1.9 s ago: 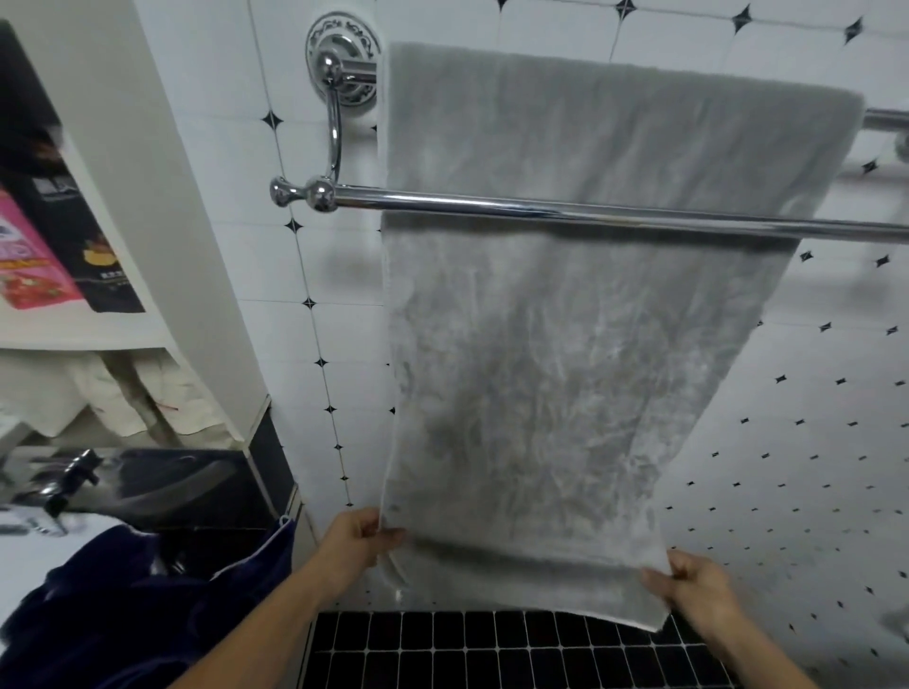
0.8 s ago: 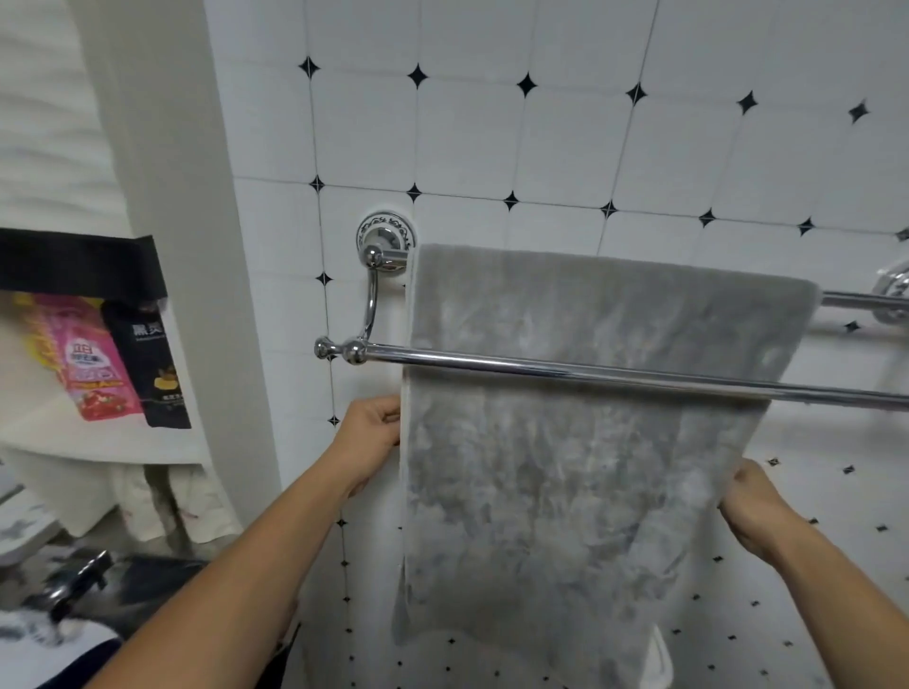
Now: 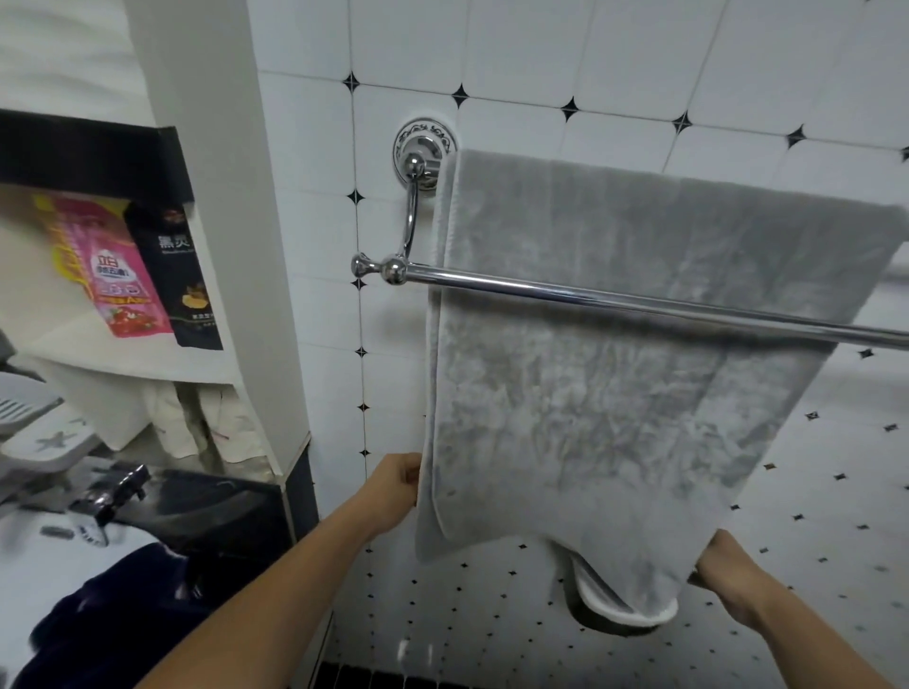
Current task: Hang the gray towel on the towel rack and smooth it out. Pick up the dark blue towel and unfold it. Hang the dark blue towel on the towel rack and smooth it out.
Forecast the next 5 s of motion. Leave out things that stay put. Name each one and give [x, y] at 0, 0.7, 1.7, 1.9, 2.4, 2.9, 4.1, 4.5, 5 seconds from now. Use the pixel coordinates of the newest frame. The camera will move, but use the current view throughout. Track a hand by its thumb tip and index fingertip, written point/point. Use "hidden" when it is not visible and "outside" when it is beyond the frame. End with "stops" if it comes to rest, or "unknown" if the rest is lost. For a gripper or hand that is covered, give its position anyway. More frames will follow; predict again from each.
gray towel: [618, 369] [608, 388] [490, 413] stops
dark blue towel: [121, 618] [121, 618] [121, 618] [121, 618] outside outside [508, 659] outside outside
left hand: [435, 486]/[452, 479] [444, 497]/[457, 503] [88, 667]/[86, 633] outside/[46, 678] outside/[97, 620] outside outside/[346, 493] [560, 578]/[548, 563] [641, 599]/[660, 489]
right hand: [662, 539]/[654, 531] [660, 594]/[657, 605] [395, 669]/[405, 672] outside/[235, 663] outside/[150, 681] [134, 558]/[135, 569] [608, 465]/[606, 464] [566, 532]/[482, 513] [553, 600]/[506, 562]

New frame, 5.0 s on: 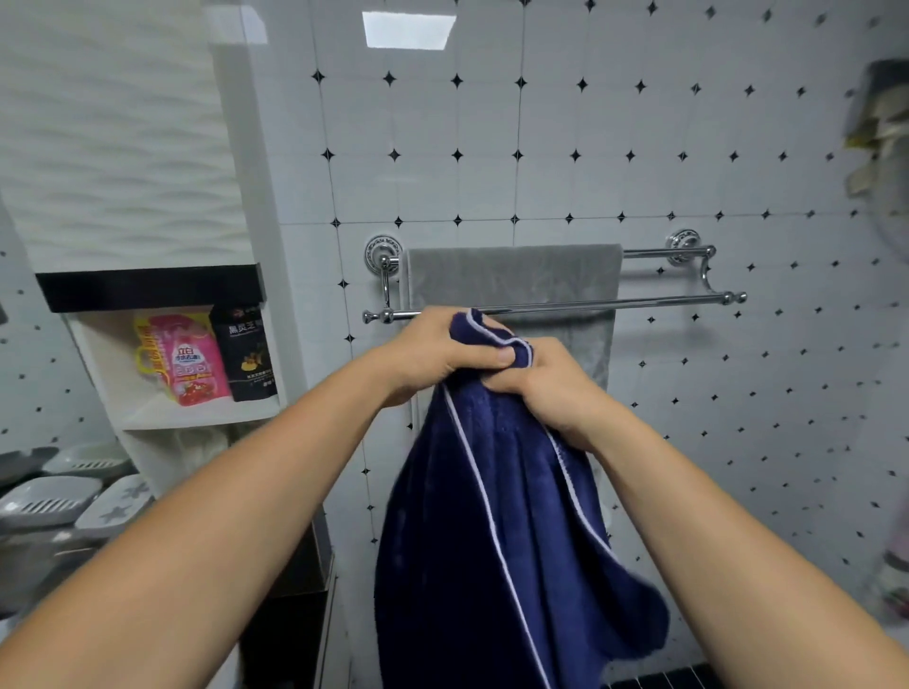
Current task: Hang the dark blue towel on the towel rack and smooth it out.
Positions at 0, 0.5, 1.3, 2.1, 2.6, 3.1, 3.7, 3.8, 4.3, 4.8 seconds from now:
dark blue towel: [497, 533] [451, 480] [508, 490] [493, 457] [475, 456] [464, 507] [496, 484] [501, 487] [496, 475] [456, 475]
left hand: [509, 363]/[511, 341] [401, 256]/[391, 265] [483, 332]/[469, 273] [497, 258]/[486, 258] [401, 241]/[403, 241] [366, 294]/[366, 288] [449, 342]/[457, 348] [462, 351]/[472, 355] [440, 394]/[449, 362] [464, 371]/[446, 370]
right hand: [491, 387]/[473, 371] [595, 435]/[586, 430] [488, 279]/[484, 279] [497, 387]/[514, 391] [601, 467]/[600, 451] [594, 418]/[587, 401] [471, 317]/[518, 341] [472, 311]/[515, 340] [488, 347]/[476, 314] [447, 330]/[465, 304]

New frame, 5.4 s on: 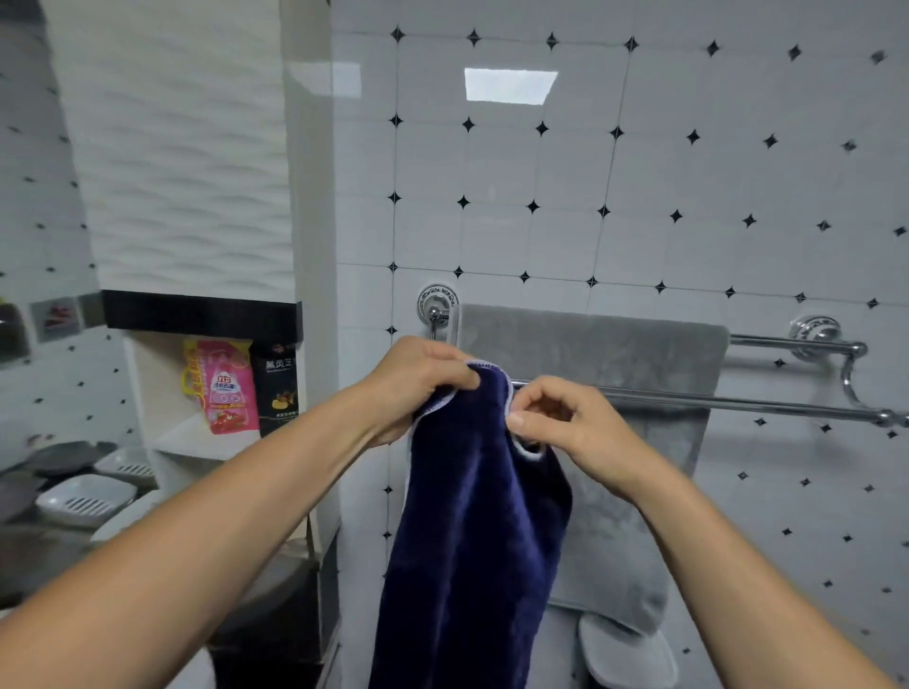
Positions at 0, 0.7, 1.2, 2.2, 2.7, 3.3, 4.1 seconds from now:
dark blue towel: [472, 540] [505, 540] [511, 558] [501, 547] [476, 554] [537, 556] [525, 581]
left hand: [470, 390]/[479, 388] [461, 456]/[465, 440] [483, 463]/[438, 457] [467, 382]/[463, 371] [371, 380]/[377, 347] [398, 401]/[393, 398] [438, 387]/[427, 387]
right hand: [505, 427]/[517, 424] [499, 433]/[511, 415] [515, 449]/[523, 434] [535, 513]/[535, 494] [641, 454]/[663, 439] [669, 397]/[691, 408] [748, 419]/[747, 421]

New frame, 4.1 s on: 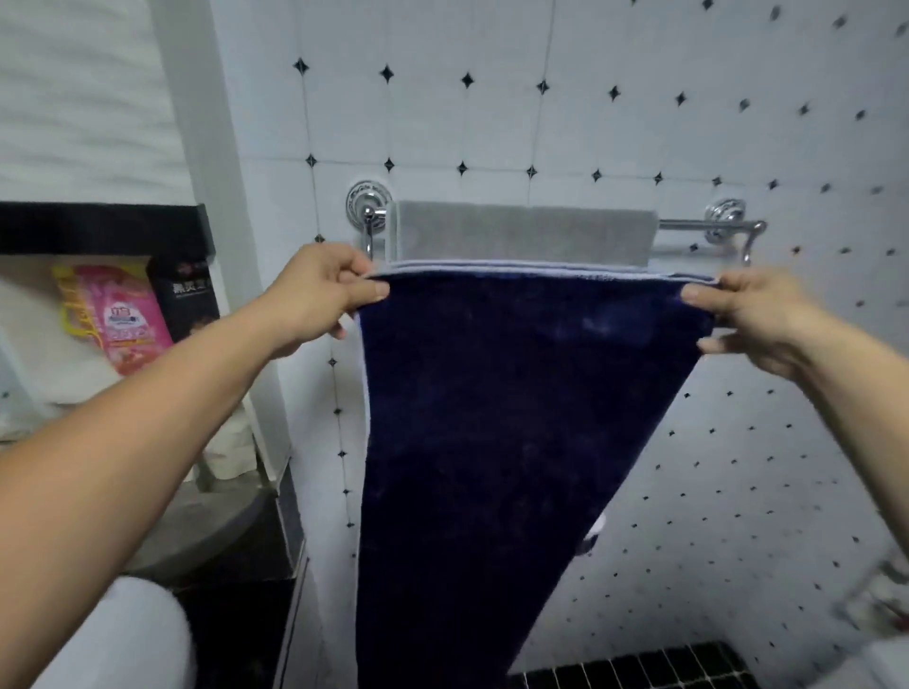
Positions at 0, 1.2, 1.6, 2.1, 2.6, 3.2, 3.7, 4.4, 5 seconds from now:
dark blue towel: [490, 462] [646, 398] [663, 366] [671, 364] [651, 372] [661, 405] [608, 402] [615, 387] [637, 387]
left hand: [386, 291]/[374, 290] [540, 316]/[540, 319] [554, 289]/[559, 278] [576, 290]/[502, 275] [561, 289]/[564, 275] [561, 363]/[580, 350] [543, 530]/[546, 521] [531, 402]/[493, 389] [523, 361]/[495, 348]
right hand: [678, 293]/[677, 296] [724, 317]/[725, 313] [766, 285]/[777, 275] [732, 300]/[748, 262] [762, 284]/[751, 283] [758, 366]/[760, 361] [713, 522]/[716, 520] [704, 388]/[686, 380] [737, 363]/[719, 360]

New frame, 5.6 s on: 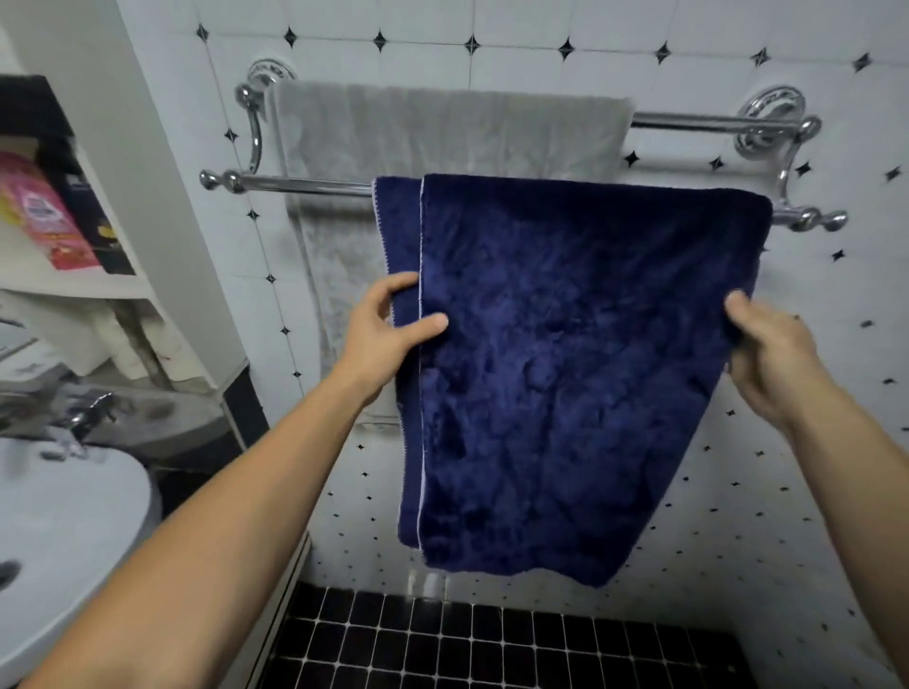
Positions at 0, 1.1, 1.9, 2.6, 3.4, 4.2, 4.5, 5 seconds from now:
dark blue towel: [561, 369] [565, 341] [551, 341] [553, 346] [547, 354] [558, 356] [559, 354] [541, 360]
left hand: [445, 319]/[422, 281] [405, 168]/[407, 180] [398, 178]/[397, 185] [397, 185]/[394, 191] [406, 191]/[390, 198] [393, 179]/[395, 198] [408, 202]/[392, 197] [401, 192]/[372, 179]
right hand: [724, 295]/[699, 292] [733, 194]/[726, 214] [740, 214]/[743, 215] [758, 183]/[813, 160] [723, 232]/[731, 230] [740, 220]/[748, 231] [733, 238]/[736, 235] [731, 244]/[731, 248]

